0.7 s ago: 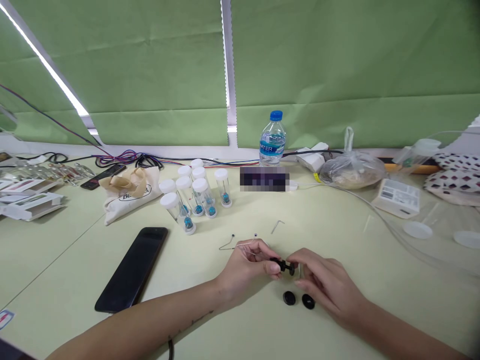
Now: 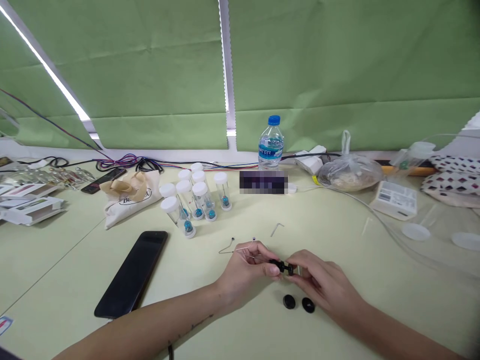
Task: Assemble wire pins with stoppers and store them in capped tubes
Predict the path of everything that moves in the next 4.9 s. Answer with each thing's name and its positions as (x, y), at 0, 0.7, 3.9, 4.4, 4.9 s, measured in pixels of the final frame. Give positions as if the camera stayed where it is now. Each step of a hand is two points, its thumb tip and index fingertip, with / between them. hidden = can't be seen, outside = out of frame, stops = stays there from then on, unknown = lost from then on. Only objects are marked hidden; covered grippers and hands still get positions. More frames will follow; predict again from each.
black stopper assembly with thin wire pin: (283, 267) (284, 267) (268, 257) (277, 272) (280, 262)
left hand: (282, 272)/(276, 264) (284, 270)/(275, 261) (258, 245)/(267, 237) (272, 276)/(268, 262) (276, 263)/(272, 256)

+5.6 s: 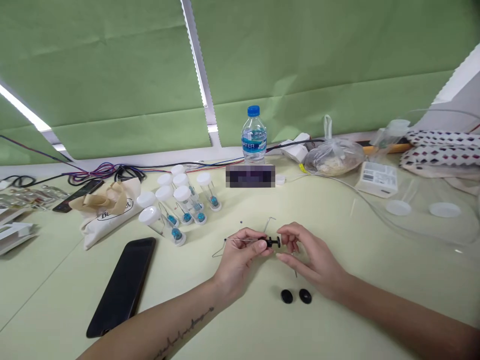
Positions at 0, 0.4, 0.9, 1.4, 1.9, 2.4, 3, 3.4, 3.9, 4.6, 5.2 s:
black stopper assembly with thin wire pin: (271, 242) (273, 246) (274, 249) (272, 246) (273, 250) stops
left hand: (267, 242)/(264, 239) (271, 248)/(266, 243) (274, 257)/(268, 247) (271, 251)/(266, 244) (272, 255)/(266, 247) (274, 256)/(267, 247) (267, 248)/(263, 247) (269, 252)/(264, 248) stops
right hand: (280, 251)/(278, 238) (281, 250)/(280, 246) (282, 254)/(281, 253) (281, 254)/(278, 244) (286, 252)/(281, 248) stops

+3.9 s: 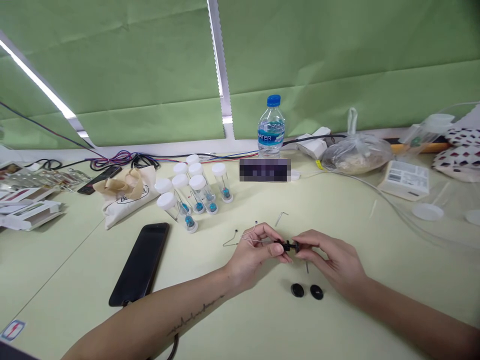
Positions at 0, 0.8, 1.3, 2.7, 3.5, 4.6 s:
right hand: (300, 249)/(294, 247) (299, 248)/(293, 245) (298, 249)/(293, 244) (297, 244)/(290, 242) (300, 245)/(287, 237) (313, 247)/(293, 236)

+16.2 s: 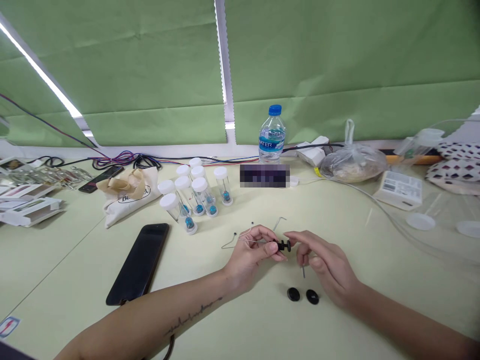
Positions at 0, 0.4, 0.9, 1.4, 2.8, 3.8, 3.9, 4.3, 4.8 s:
black stopper assembly with thin wire pin: (283, 246) (282, 244) (287, 253) stops
left hand: (280, 244)/(275, 241) (279, 244)/(279, 227) (286, 253)/(290, 238) (286, 252)/(290, 239) (284, 250)/(278, 247) (285, 261)/(276, 252) (286, 261)/(278, 253) (284, 256)/(279, 251) (284, 254)/(279, 250)
right hand: (314, 258)/(289, 236) (313, 255)/(287, 238) (297, 238)/(289, 242) (298, 240)/(291, 243) (294, 254)/(292, 250) (296, 260)/(294, 255) stops

